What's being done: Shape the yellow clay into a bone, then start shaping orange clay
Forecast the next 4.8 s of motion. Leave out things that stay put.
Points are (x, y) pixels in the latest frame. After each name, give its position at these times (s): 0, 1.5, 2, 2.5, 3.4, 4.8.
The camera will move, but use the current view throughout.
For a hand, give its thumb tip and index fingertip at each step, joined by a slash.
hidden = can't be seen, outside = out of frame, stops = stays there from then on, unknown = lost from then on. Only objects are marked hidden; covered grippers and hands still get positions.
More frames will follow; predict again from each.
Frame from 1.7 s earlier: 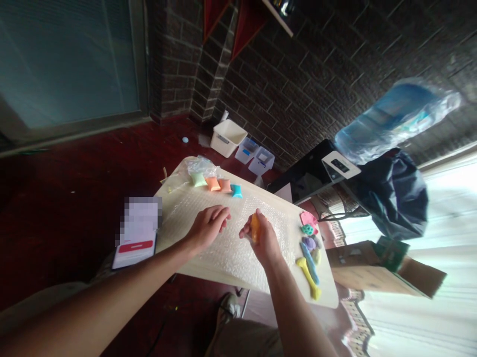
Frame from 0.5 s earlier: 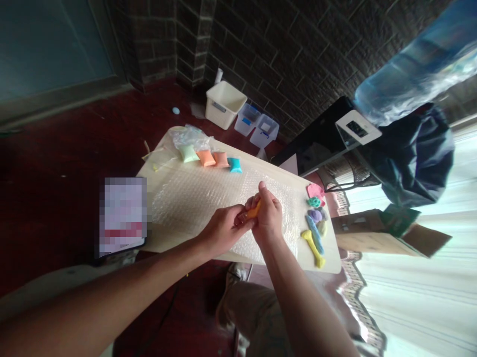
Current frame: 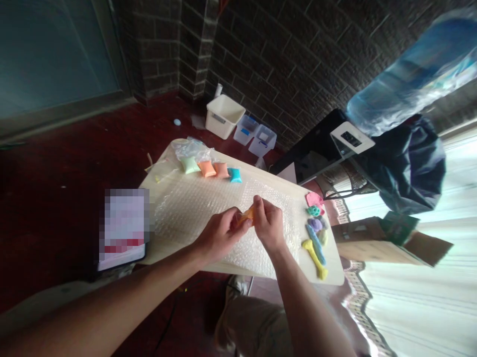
orange clay piece: (250, 213) (232, 203) (231, 207) (239, 200) (243, 204) (247, 204)
left hand: (252, 221)/(240, 229) (235, 202)/(224, 213) (236, 204)/(228, 213) (236, 198)/(226, 191) (240, 211)/(246, 203) (243, 230)/(247, 200)
right hand: (255, 196)/(252, 217) (229, 222)/(238, 205) (233, 218)/(237, 215) (240, 207)/(247, 204) (248, 207)/(249, 203) (247, 196)/(244, 194)

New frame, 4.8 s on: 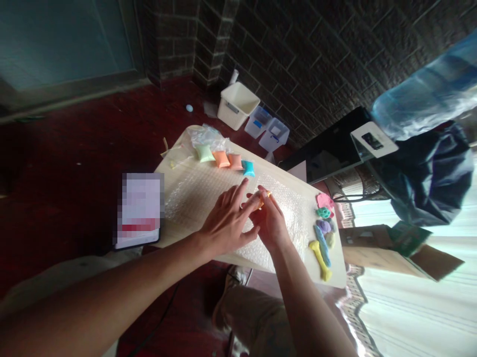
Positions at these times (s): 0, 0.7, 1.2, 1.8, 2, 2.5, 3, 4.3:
orange clay piece: (262, 199) (262, 201) (252, 211) (239, 192) (239, 194) (227, 203) (221, 198) (218, 196)
left hand: (255, 225)/(263, 195) (243, 247)/(262, 220) unknown
right hand: (263, 192)/(258, 189) (270, 191)/(260, 192) (261, 194)/(248, 207) (260, 206)/(258, 201) (246, 216)/(246, 198) (231, 224)/(227, 202) (223, 227)/(224, 199) (217, 232)/(218, 196)

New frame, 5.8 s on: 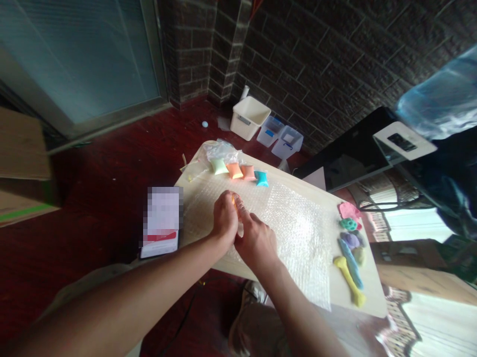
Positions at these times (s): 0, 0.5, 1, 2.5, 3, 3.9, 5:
orange clay piece: (234, 202) (230, 198) (221, 199) (222, 197) (228, 198) (236, 200) (232, 197)
right hand: (239, 229)/(238, 194) (228, 228)/(227, 198) (220, 228)/(228, 200) (225, 224)/(224, 193) (231, 218)/(228, 189) (237, 213)/(234, 189) (232, 221)/(233, 193)

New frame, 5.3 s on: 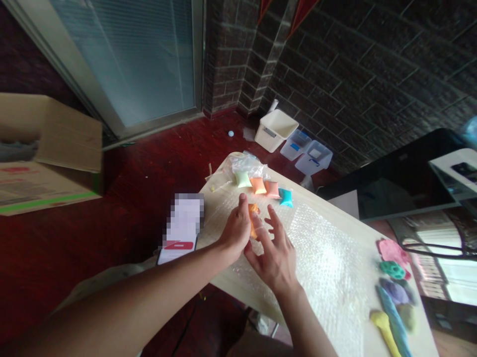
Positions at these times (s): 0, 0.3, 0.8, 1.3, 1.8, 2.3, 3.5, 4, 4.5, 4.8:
orange clay piece: (253, 218) (249, 219) (250, 216) (254, 219) (251, 213) (253, 218) (255, 216) (252, 216) (270, 221) (275, 224)
left hand: (246, 192)/(259, 215) (245, 194)/(254, 219) (248, 192)/(253, 216) (249, 197)/(255, 219) (245, 193)/(255, 211) (249, 197)/(254, 217) (249, 197)/(259, 213) (248, 199)/(257, 211) (266, 208)/(266, 214) (273, 207)/(268, 222)
right hand: (249, 238)/(253, 212) (247, 237)/(249, 210) (247, 236)/(250, 207) (249, 235)/(254, 207) (249, 238)/(252, 209) (251, 234)/(252, 207) (255, 236)/(255, 210) (251, 232)/(251, 207) (267, 226)/(262, 218) (278, 229)/(279, 222)

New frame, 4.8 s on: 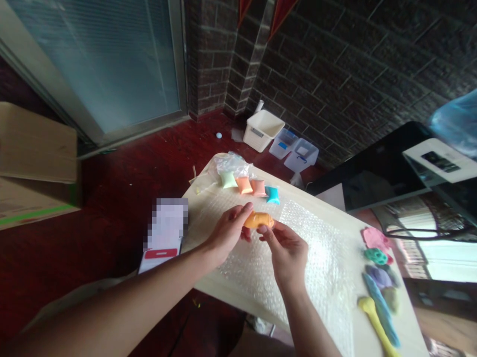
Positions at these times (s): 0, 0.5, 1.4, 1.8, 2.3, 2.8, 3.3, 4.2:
orange clay piece: (259, 221) (275, 239) (296, 251) (296, 249) (286, 243) (285, 249) (291, 257) (289, 239)
left hand: (256, 205)/(253, 220) (281, 238)/(267, 243) (272, 237)/(270, 243) (280, 262)/(277, 257) (286, 256)/(281, 255) (288, 260)/(282, 263) (291, 260)/(274, 275) (277, 242)/(266, 256)
right hand: (262, 226)/(264, 219) (280, 253)/(277, 253) (282, 245)/(280, 247) (290, 224)/(291, 241) (281, 227)/(281, 217) (290, 214)/(295, 240) (294, 211)/(302, 240) (302, 230)/(297, 232)

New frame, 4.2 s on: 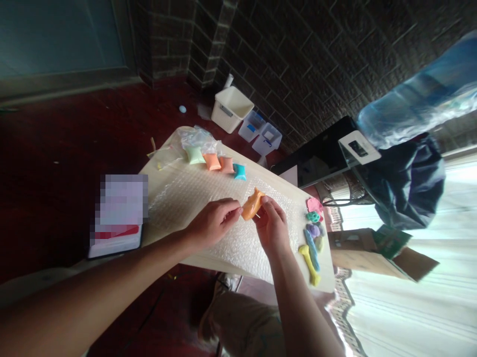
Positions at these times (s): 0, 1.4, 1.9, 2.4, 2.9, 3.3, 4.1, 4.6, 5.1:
orange clay piece: (252, 205) (240, 206) (238, 203) (234, 201) (239, 204) (239, 203) (238, 207) (242, 211) (237, 208)
left hand: (242, 209)/(232, 222) (246, 201)/(245, 206) (244, 200)/(243, 201) (241, 194)/(240, 197) (245, 199)/(244, 203) (246, 200)/(246, 198) (247, 208)/(247, 203) (250, 217)/(250, 210) (247, 215)/(248, 207)
right hand: (263, 197)/(259, 200) (250, 208)/(248, 209) (249, 211)/(250, 214) (251, 206)/(252, 203) (248, 207)/(250, 210) (251, 203)/(252, 207) (252, 216)/(249, 217) (252, 216)/(254, 219) (253, 213)/(250, 209)

